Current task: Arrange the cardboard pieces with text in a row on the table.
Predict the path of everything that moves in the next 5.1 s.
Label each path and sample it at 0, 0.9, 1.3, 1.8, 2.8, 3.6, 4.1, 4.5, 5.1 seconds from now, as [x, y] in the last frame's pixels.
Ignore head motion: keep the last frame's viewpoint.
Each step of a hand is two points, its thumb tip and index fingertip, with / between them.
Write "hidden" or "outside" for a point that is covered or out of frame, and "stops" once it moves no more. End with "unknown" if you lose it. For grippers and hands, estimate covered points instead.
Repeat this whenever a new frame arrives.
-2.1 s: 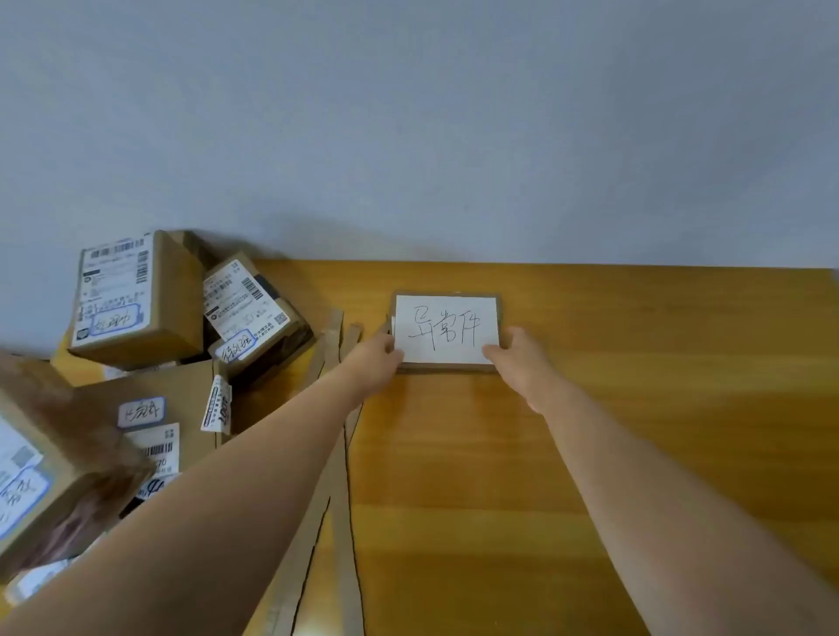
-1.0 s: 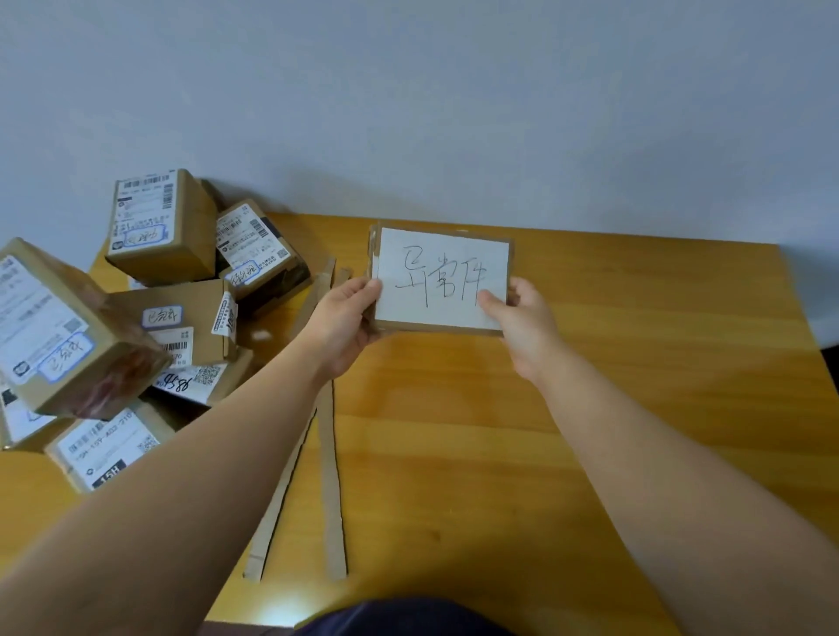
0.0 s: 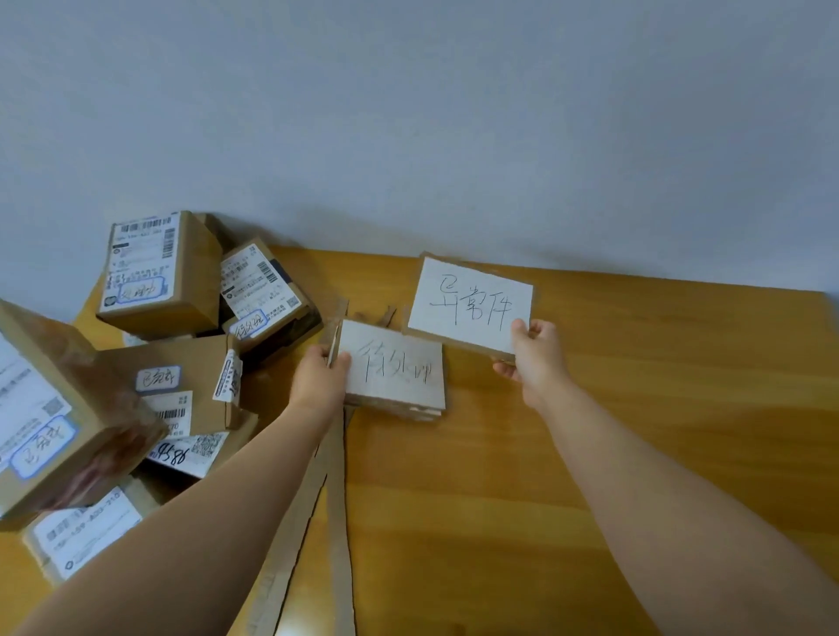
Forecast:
cardboard sign reading 异常件: [471, 307] [461, 291] [447, 290] [437, 290] stops
cardboard sign reading 待处理: [392, 366] [410, 358] [400, 362] [401, 346] [586, 350] [579, 307] [572, 304] [566, 300] [586, 297]
cardboard sign reading 处理中: hidden hidden hidden hidden hidden [540, 359] [545, 350] [548, 348] [574, 325]
left hand: [344, 347]/[331, 341] [358, 337]/[368, 338] [346, 342]/[356, 338] [349, 332]/[358, 328] [526, 372]/[527, 369] [460, 356]/[465, 355] [469, 352]/[477, 344] [472, 348]/[480, 340] [493, 336]/[483, 327]
right hand: [518, 323]/[520, 324] [498, 287]/[510, 283] [483, 285]/[489, 289] [480, 297]/[489, 282] [642, 348]/[634, 370] [624, 322]/[617, 324] [611, 318]/[619, 327] [609, 313]/[625, 308] [626, 307]/[629, 296]

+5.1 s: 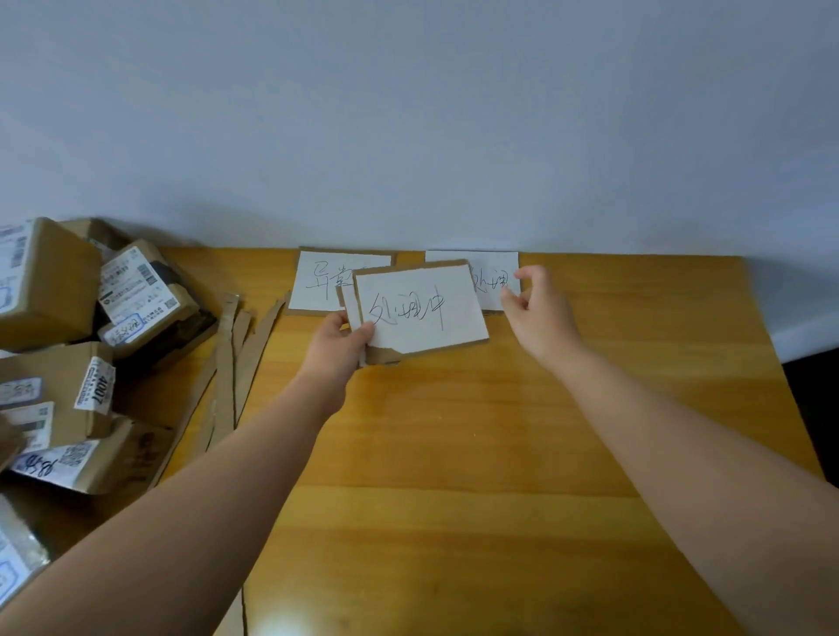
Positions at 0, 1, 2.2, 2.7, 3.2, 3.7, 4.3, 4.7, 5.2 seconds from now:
cardboard sign reading 处理中: [419, 309] [646, 306] [601, 287] [598, 287] [639, 287] [639, 287] [639, 287] [639, 287] [629, 287]
cardboard sign reading 已完成: hidden [522, 351] [522, 343] [521, 339] [549, 317] [661, 308] [704, 317] [696, 307] [703, 298]
left hand: [371, 325]/[367, 316] [508, 341]/[496, 340] [509, 316]/[498, 315] [507, 316]/[499, 313] [537, 303]/[524, 303] [661, 345]/[645, 322] [702, 324]/[684, 320] [633, 346]/[620, 316] [639, 351]/[626, 313]
right hand: [504, 286]/[514, 274] [695, 318]/[692, 309] [630, 295]/[641, 301] [628, 297]/[661, 290] [676, 298]/[685, 289] [765, 355]/[773, 339] [753, 355]/[759, 347] [739, 324]/[763, 335] [694, 350]/[694, 317]

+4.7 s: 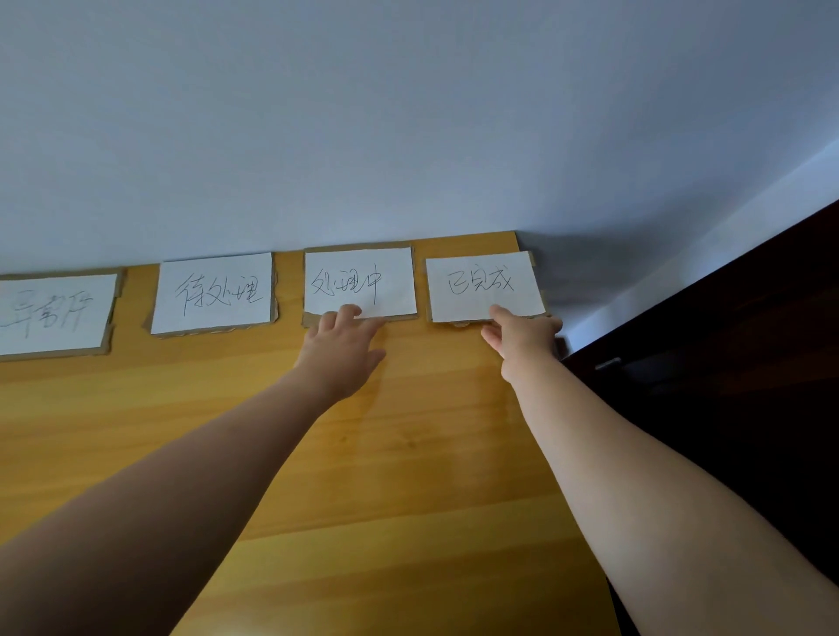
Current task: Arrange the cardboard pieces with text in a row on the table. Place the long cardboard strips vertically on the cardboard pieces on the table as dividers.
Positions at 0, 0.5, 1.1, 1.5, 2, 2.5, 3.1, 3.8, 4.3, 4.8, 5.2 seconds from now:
cardboard sign reading 已完成: [484, 287] [486, 278] [481, 263] stops
left hand: [384, 346]/[379, 312] [393, 350]/[387, 308] [385, 342]/[377, 301] [309, 344]/[280, 304] [323, 347]/[310, 302] [324, 342]/[308, 298] outside outside outside outside outside
right hand: [492, 307]/[527, 313] [450, 341]/[462, 302] [442, 325]/[458, 284] [391, 353]/[402, 304] [382, 354]/[395, 305] [392, 344]/[402, 297] [168, 405]/[184, 381] outside outside outside outside

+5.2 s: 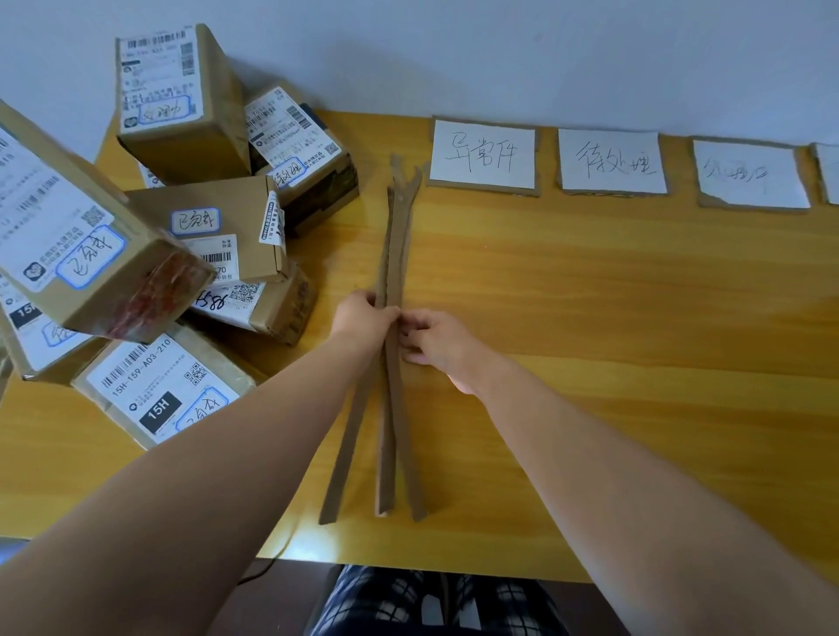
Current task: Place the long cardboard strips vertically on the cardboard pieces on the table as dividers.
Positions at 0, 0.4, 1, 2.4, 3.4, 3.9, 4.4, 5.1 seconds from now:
narrow cardboard strip: [380, 334] [393, 328] [442, 300] [402, 338] stops
cardboard strip with square ends: [366, 365] [349, 373] [362, 338] [307, 276] [370, 251] [600, 332] [583, 351] [560, 337]
cardboard strip with bent tip: [393, 341] [373, 351] [378, 285] [315, 248] [348, 206] [471, 275] [473, 306] [468, 297]
wide cardboard strip with pointed tip: [389, 338] [368, 348] [383, 276] [317, 249] [347, 211] [454, 268] [461, 304] [460, 300]
left hand: [395, 303]/[382, 300] [385, 304]/[376, 299] [393, 270]/[389, 259] [324, 231]/[333, 221] [372, 182]/[385, 183] [482, 236]/[492, 239] [475, 263]/[488, 268] [477, 250]/[485, 263]
right hand: [410, 336]/[386, 320] [401, 314]/[408, 300] [437, 279]/[439, 275] [411, 283]/[409, 283] [375, 177]/[388, 186] [607, 261]/[599, 268] [596, 293]/[588, 299] [567, 289]/[559, 287]

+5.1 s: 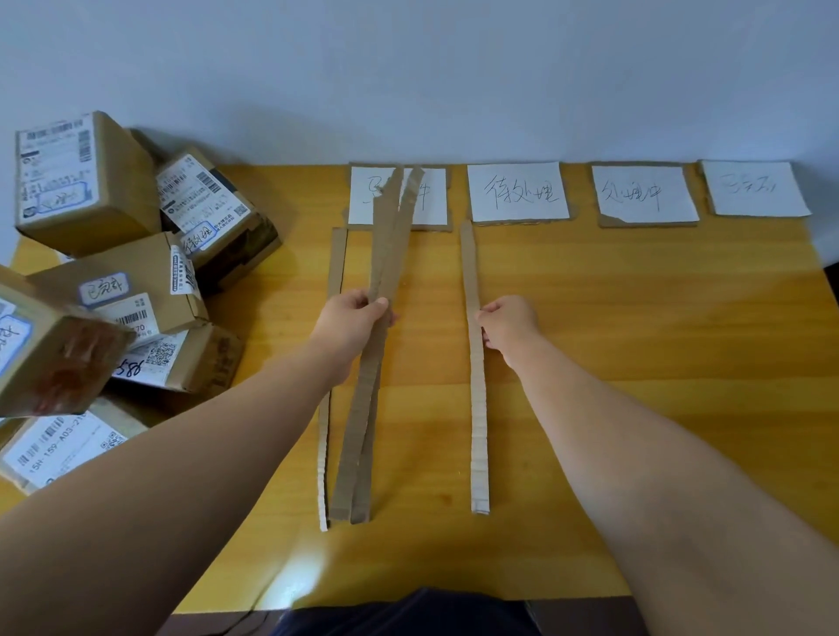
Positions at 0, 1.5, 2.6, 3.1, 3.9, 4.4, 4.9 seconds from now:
cardboard strip with square ends: [476, 365] [525, 255] [525, 255] [517, 365] [504, 359] [488, 363] [493, 360]
cardboard strip with bent tip: [374, 341] [642, 320] [639, 360] [597, 371] [577, 358] [580, 357] [607, 333]
wide cardboard strip with pointed tip: [372, 341] [553, 313] [611, 352] [580, 370] [562, 358] [565, 356] [577, 338]
left hand: [381, 294]/[392, 305] [568, 270]/[571, 282] [555, 321]/[520, 304] [497, 386]/[483, 316] [520, 390]/[499, 313] [523, 354]/[493, 294] [572, 276]/[584, 290]
right hand: [481, 317]/[473, 316] [640, 269]/[631, 268] [618, 297]/[619, 286] [586, 312]/[586, 303] [567, 305]/[570, 294] [568, 302]/[570, 291] [607, 287]/[603, 284]

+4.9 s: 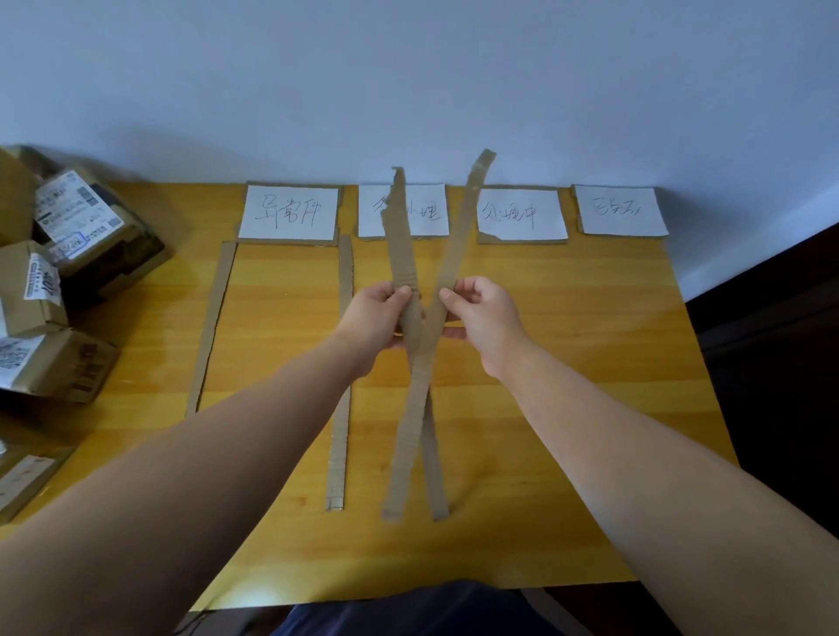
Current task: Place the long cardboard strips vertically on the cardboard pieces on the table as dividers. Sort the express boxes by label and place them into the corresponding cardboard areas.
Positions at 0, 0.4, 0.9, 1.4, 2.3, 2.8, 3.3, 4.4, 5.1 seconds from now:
cardboard strip with bent tip: [430, 334] [480, 371] [474, 365] [483, 366] [514, 366] [492, 364] [479, 368] [470, 354] [470, 354]
wide cardboard strip with pointed tip: [414, 341] [378, 346] [402, 347] [420, 342] [627, 360] [602, 388] [602, 380] [598, 371] [598, 371]
left hand: [407, 284]/[419, 296] [384, 283]/[388, 291] [404, 285]/[409, 294] [421, 277]/[425, 294] [540, 325]/[516, 306] [508, 389]/[494, 339] [508, 373]/[490, 328] [493, 322]/[480, 289] [80, 286]/[77, 241]
right hand: [442, 293]/[444, 292] [479, 314]/[484, 311] [473, 325]/[477, 324] [474, 308]/[479, 312] [630, 293]/[623, 293] [611, 344]/[604, 340] [615, 334]/[607, 331] [587, 304]/[586, 302] [231, 265]/[239, 271]

